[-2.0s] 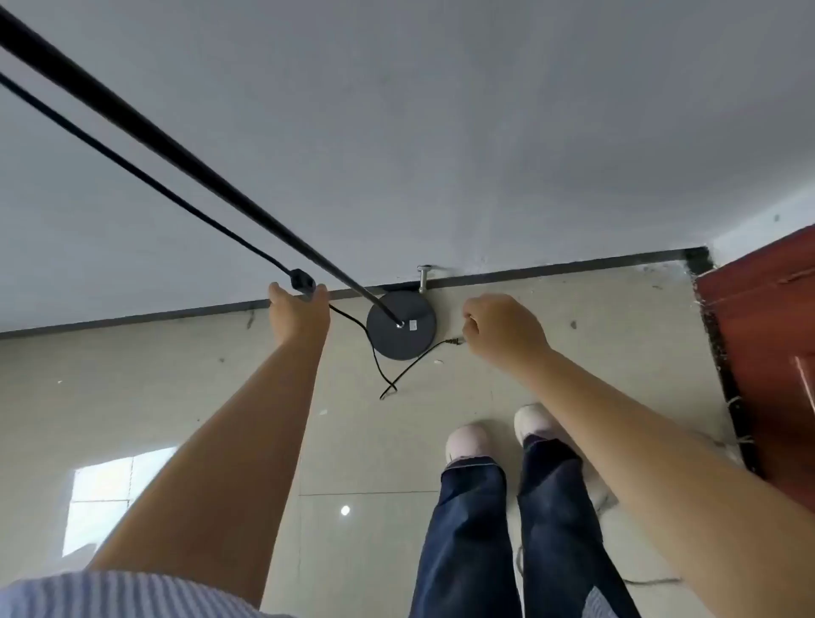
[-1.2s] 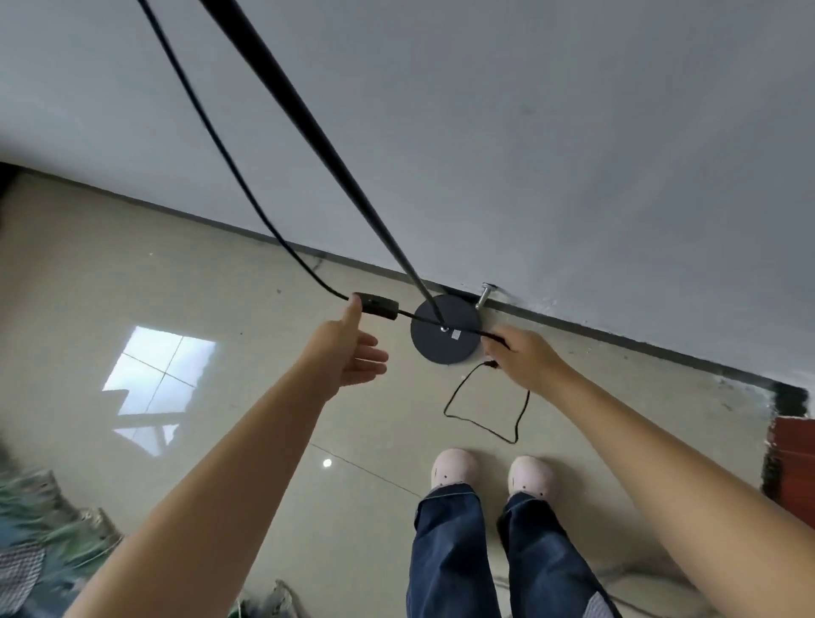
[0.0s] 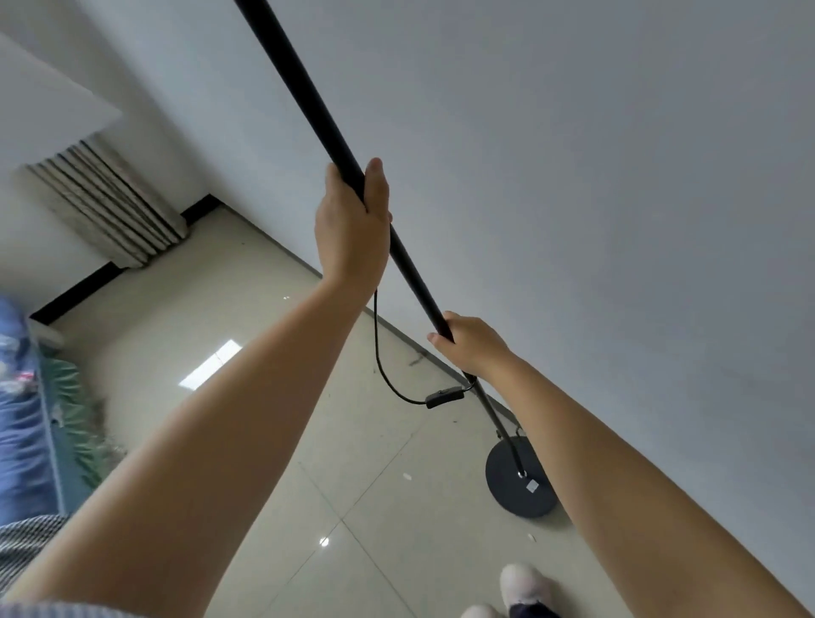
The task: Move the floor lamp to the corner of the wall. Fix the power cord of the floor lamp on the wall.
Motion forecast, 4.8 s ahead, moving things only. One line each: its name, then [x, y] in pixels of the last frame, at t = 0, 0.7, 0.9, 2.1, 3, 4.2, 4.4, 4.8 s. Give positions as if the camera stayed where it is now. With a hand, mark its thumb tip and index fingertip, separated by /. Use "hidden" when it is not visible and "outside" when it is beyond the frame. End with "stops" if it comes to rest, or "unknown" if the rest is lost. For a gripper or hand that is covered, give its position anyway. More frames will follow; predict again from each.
black floor lamp: [402, 259] [181, 258] [74, 243] outside [7, 78] [32, 68] [39, 76] [41, 77]
black power cord with inline switch: [458, 391] [281, 365] [185, 348] [19, 185] [47, 126] [69, 83] [75, 90] [58, 94]
left hand: [363, 157]/[369, 186] [26, 161]/[28, 174] outside outside outside [0, 26]/outside [19, 54]/[15, 52] [38, 107]/[39, 101]
right hand: [430, 333]/[444, 343] [242, 318]/[253, 322] [147, 302]/[155, 300] outside/[5, 156] [32, 106]/[43, 107] [74, 76]/[60, 71] [77, 80]/[75, 87] [58, 98]/[63, 102]

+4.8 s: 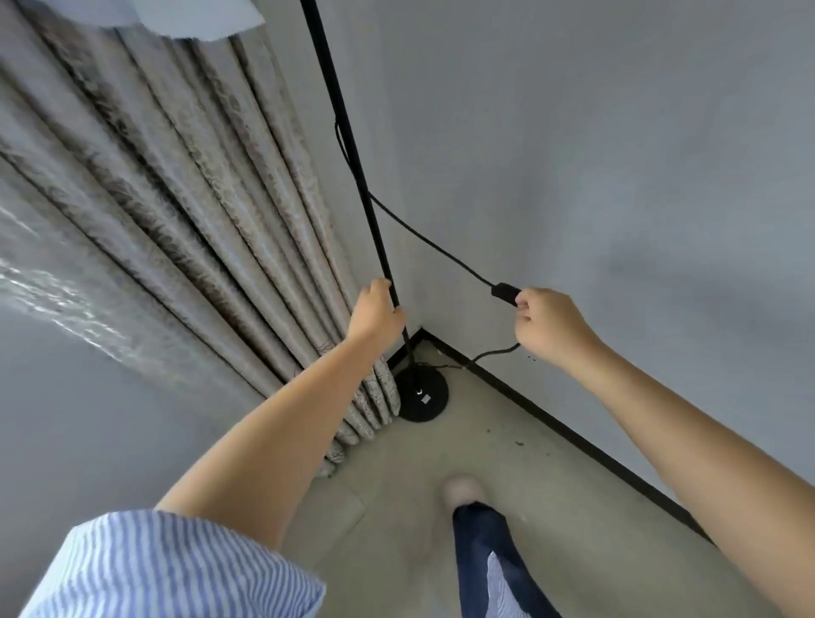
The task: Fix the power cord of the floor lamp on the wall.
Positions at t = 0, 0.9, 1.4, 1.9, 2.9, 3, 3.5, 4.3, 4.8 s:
black power cord with inline switch: [512, 296] [680, 499] [628, 391] [524, 289] [488, 294] [490, 298] [492, 300] stops
left hand: [396, 307]/[383, 280] [586, 407]/[578, 393] [531, 400]/[521, 415] [480, 299]/[472, 310] [468, 291]/[469, 288] [472, 293]/[469, 292] [469, 296]/[474, 299] [457, 295]/[462, 306] [455, 297]/[463, 301]
right hand: [527, 317]/[516, 317] outside [725, 437]/[698, 444] [558, 302]/[548, 304] [505, 301]/[502, 300] [506, 301]/[507, 300] [507, 304]/[508, 303] [509, 304]/[507, 309] [518, 303]/[516, 303]

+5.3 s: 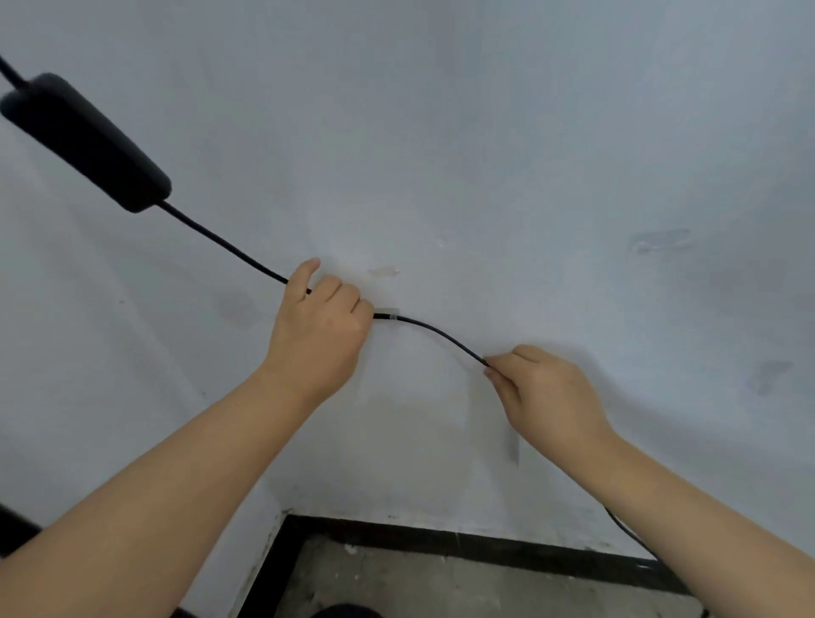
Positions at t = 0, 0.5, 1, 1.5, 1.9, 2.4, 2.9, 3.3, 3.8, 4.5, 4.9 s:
black power cord with inline switch: [433, 329] [574, 345] [647, 278] [658, 243] [668, 236] [730, 251] [672, 243] [685, 252] [698, 267] [672, 259] [672, 255]
left hand: [311, 336]/[334, 340] [542, 345]/[532, 341] [603, 286]/[586, 287] [610, 247]/[587, 255] [564, 272]/[573, 270] [662, 257]/[645, 256] [711, 344]/[727, 339] [789, 360]/[806, 384] [782, 362]/[795, 396] [764, 370]/[768, 366] [724, 373]/[757, 357]
right hand: [487, 365]/[485, 365] [652, 375]/[648, 392] [732, 262]/[738, 274] [728, 194]/[715, 207] [728, 200]/[779, 212] [788, 276]/outside outside/[801, 418] [807, 439]/[811, 462] [806, 415]/[813, 436] [765, 456]/[750, 475] [714, 466]/[703, 486]

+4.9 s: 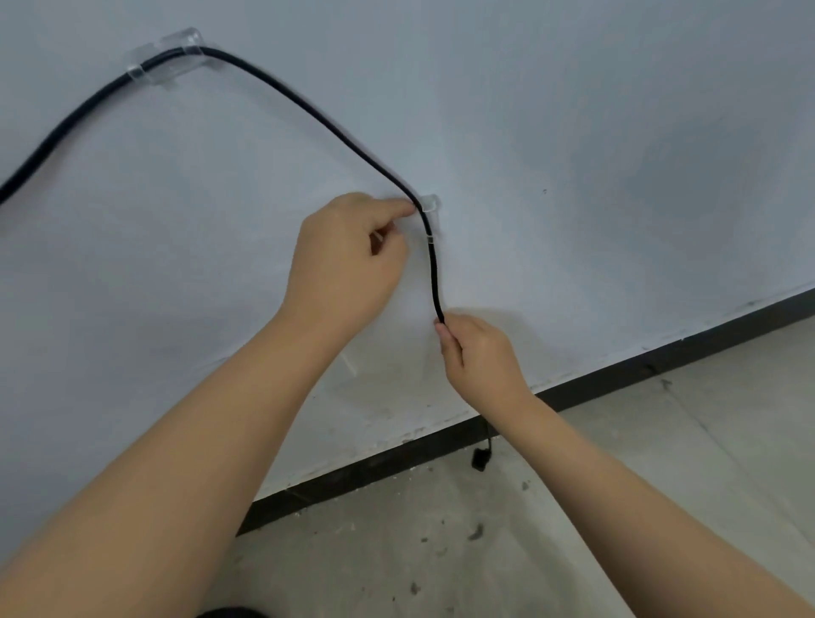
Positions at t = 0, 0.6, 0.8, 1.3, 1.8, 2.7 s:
black power cord with inline switch: [293, 96] [432, 208] [442, 224] [449, 311] [436, 315] [437, 316]
left hand: [381, 223]/[411, 195] [410, 363]/[419, 356] [392, 408]/[401, 402] [416, 520]/[420, 507] [372, 455]/[383, 457] [352, 432]/[358, 443]
right hand: [441, 322]/[441, 344] [472, 402]/[460, 424] [464, 440]/[458, 456] [412, 469]/[421, 480] [404, 397]/[393, 384] [429, 421]/[403, 389]

